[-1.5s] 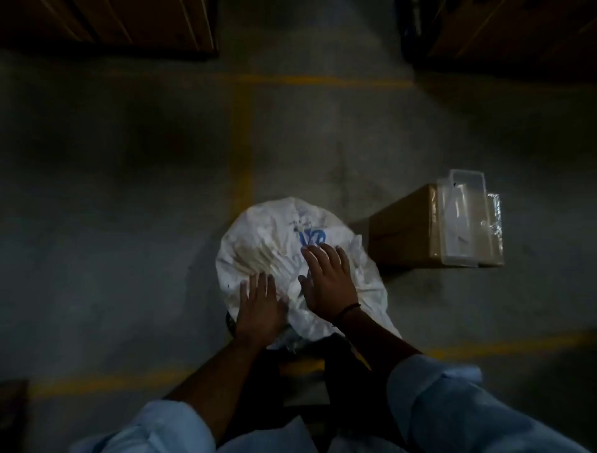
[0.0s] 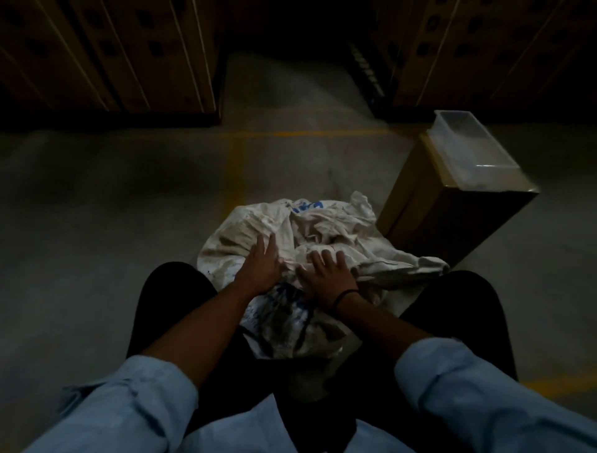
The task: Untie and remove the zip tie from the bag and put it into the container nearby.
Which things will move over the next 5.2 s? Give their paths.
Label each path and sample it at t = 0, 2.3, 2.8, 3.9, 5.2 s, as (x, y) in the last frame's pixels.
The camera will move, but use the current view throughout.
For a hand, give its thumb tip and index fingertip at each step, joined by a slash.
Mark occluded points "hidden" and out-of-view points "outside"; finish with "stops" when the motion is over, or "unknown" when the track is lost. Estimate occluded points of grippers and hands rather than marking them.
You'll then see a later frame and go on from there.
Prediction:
white woven sack with blue print: (303, 271) (292, 249) (287, 265) (285, 272) (283, 274)
black zip tie: hidden hidden (298, 245) (297, 258) (302, 265)
left hand: (282, 261)/(271, 235) (297, 222)/(296, 212) (278, 251)/(271, 238) (290, 270)/(296, 253) (290, 274)/(291, 261)
right hand: (308, 290)/(305, 270) (278, 260)/(277, 247) (286, 276)/(291, 242) (303, 260)/(305, 254) (307, 250)/(312, 253)

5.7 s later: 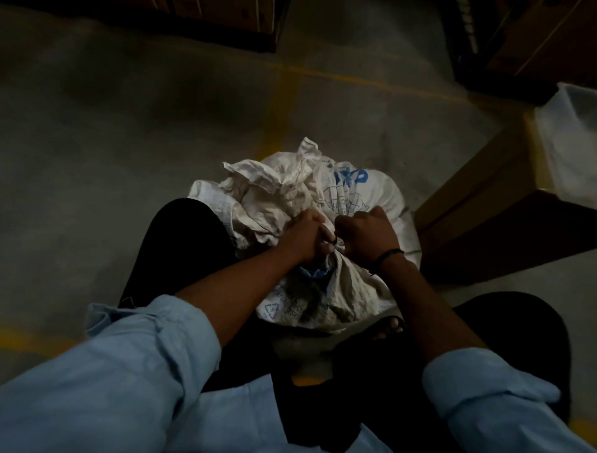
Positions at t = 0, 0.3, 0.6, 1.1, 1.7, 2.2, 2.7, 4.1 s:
black zip tie: (335, 239) (335, 241) (337, 236) (341, 236) (339, 238) (333, 234) (328, 225) (324, 233)
left hand: (336, 252)/(333, 245) (331, 254)/(329, 247) (336, 251)/(330, 244) (332, 247)/(332, 246) (337, 245)/(333, 250) (326, 246)/(323, 248) (325, 232)/(319, 233) (321, 239)/(316, 235)
right hand: (346, 238)/(345, 237) (344, 228)/(343, 229) (344, 220)/(344, 222) (347, 220)/(349, 222) (344, 224)/(347, 228) (337, 218)/(345, 215) (331, 214)/(333, 198) (328, 237)/(324, 229)

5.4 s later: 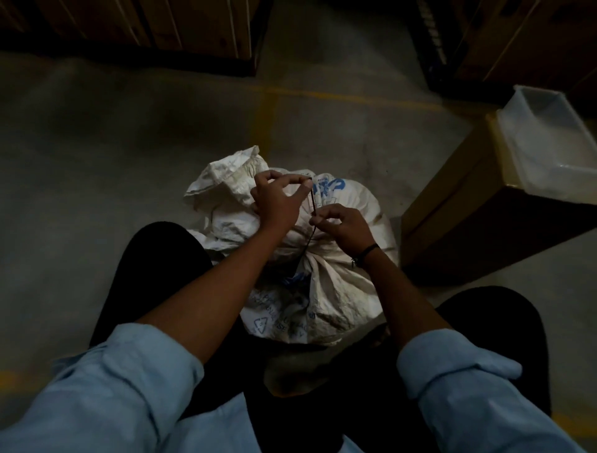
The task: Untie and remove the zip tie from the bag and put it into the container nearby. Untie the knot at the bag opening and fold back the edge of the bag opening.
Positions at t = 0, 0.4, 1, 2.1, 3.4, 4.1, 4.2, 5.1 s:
white woven sack with blue print: (300, 254) (300, 254) (300, 254) (300, 254) (300, 254) (300, 254) (300, 254) (282, 247)
black zip tie: (313, 217) (340, 154) (579, 134) outside (593, 145) hidden hidden hidden
left hand: (310, 182)/(305, 183) (326, 110)/(321, 114) (498, 74)/(479, 83) (572, 142)/(581, 127) (566, 125)/(559, 123) (513, 114)/(513, 114) (479, 117)/(477, 115) (231, 157)/(230, 141)
right hand: (314, 221)/(314, 222) (351, 196)/(350, 202) (566, 157)/(560, 166) (586, 167)/(586, 173) (581, 156)/(587, 153) (540, 134)/(542, 131) (506, 126)/(506, 124) (265, 171)/(261, 167)

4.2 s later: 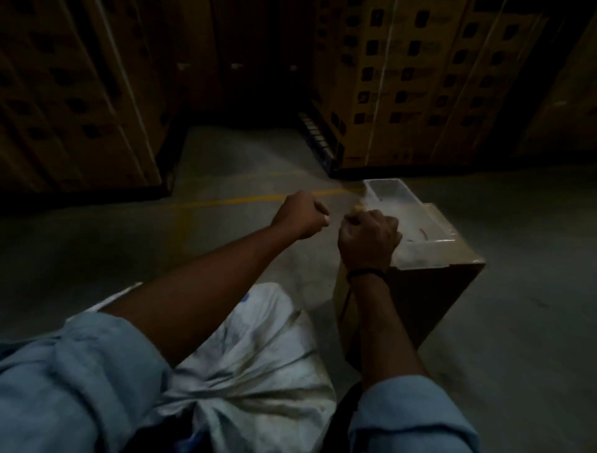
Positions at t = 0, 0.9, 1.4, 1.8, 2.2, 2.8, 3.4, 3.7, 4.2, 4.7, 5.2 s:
white woven sack with blue print: (247, 374) (112, 426) (110, 426) (80, 424) (108, 417) (132, 421) (136, 420) (141, 422) (171, 402) (163, 405) (153, 411)
left hand: (327, 220)/(327, 217) (83, 315)/(83, 297) (85, 322)/(84, 315) (91, 303)/(90, 289) (122, 304)/(135, 289) (171, 312)/(185, 274) (186, 294)/(194, 288) (199, 308)/(200, 298) (192, 295)/(187, 273) (190, 321)/(180, 302) (178, 305)/(182, 285)
right hand: (348, 224)/(349, 222) (132, 317)/(127, 313) (105, 321)/(92, 309) (105, 290)/(108, 285) (137, 300)/(141, 296) (191, 322)/(189, 296) (210, 300)/(230, 302) (202, 322)/(204, 280) (261, 265)/(261, 248) (254, 264)/(253, 260) (201, 304)/(210, 291)

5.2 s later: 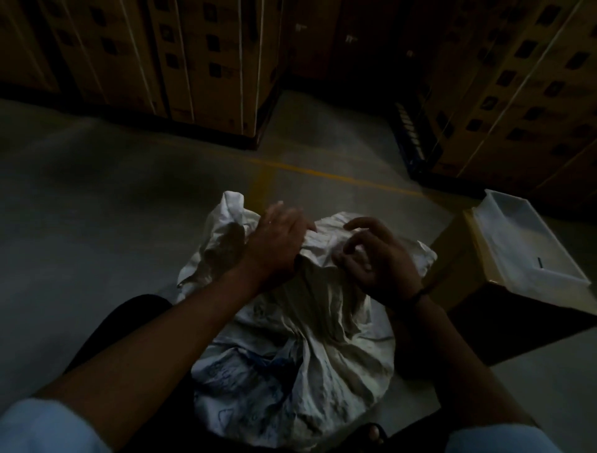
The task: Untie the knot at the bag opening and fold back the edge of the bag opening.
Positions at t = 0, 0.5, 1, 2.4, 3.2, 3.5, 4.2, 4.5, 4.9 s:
left hand: (302, 247)/(307, 231) (315, 262)/(320, 232) (318, 251)/(324, 230) (318, 244)/(319, 228) (326, 271)/(329, 258) (311, 304)/(321, 269) (310, 310)/(324, 270) (296, 299)/(300, 290) (303, 318)/(315, 288)
right hand: (336, 253)/(344, 244) (362, 247)/(363, 244) (335, 263)/(342, 256) (330, 271)/(334, 227) (329, 291)/(339, 271) (324, 295)/(324, 275) (312, 310)/(315, 272) (296, 317)/(300, 299) (302, 326)/(314, 309)

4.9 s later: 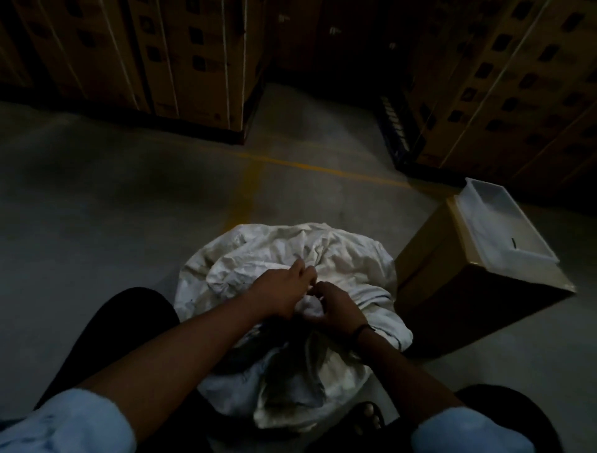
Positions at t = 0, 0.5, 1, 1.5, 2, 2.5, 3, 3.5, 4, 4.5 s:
white woven sack with blue print: (294, 318) (296, 319) (298, 320) (294, 317) (297, 315) (283, 329) (289, 326) (290, 324) (294, 325) (288, 324)
left hand: (300, 304)/(310, 275) (287, 309)/(292, 297) (296, 307)/(285, 265) (300, 293)/(249, 258) (282, 301)/(292, 281) (255, 283)/(258, 284) (253, 258)/(255, 266) (306, 310)/(296, 253) (280, 314)/(274, 297) (294, 277)/(288, 255)
right hand: (299, 311)/(310, 295) (289, 324)/(294, 300) (293, 339)/(302, 308) (269, 339)/(271, 331) (289, 309)/(300, 259) (329, 289)/(339, 247) (298, 301)/(305, 264) (298, 299)/(303, 238) (302, 290)/(299, 269) (300, 299)/(309, 259)

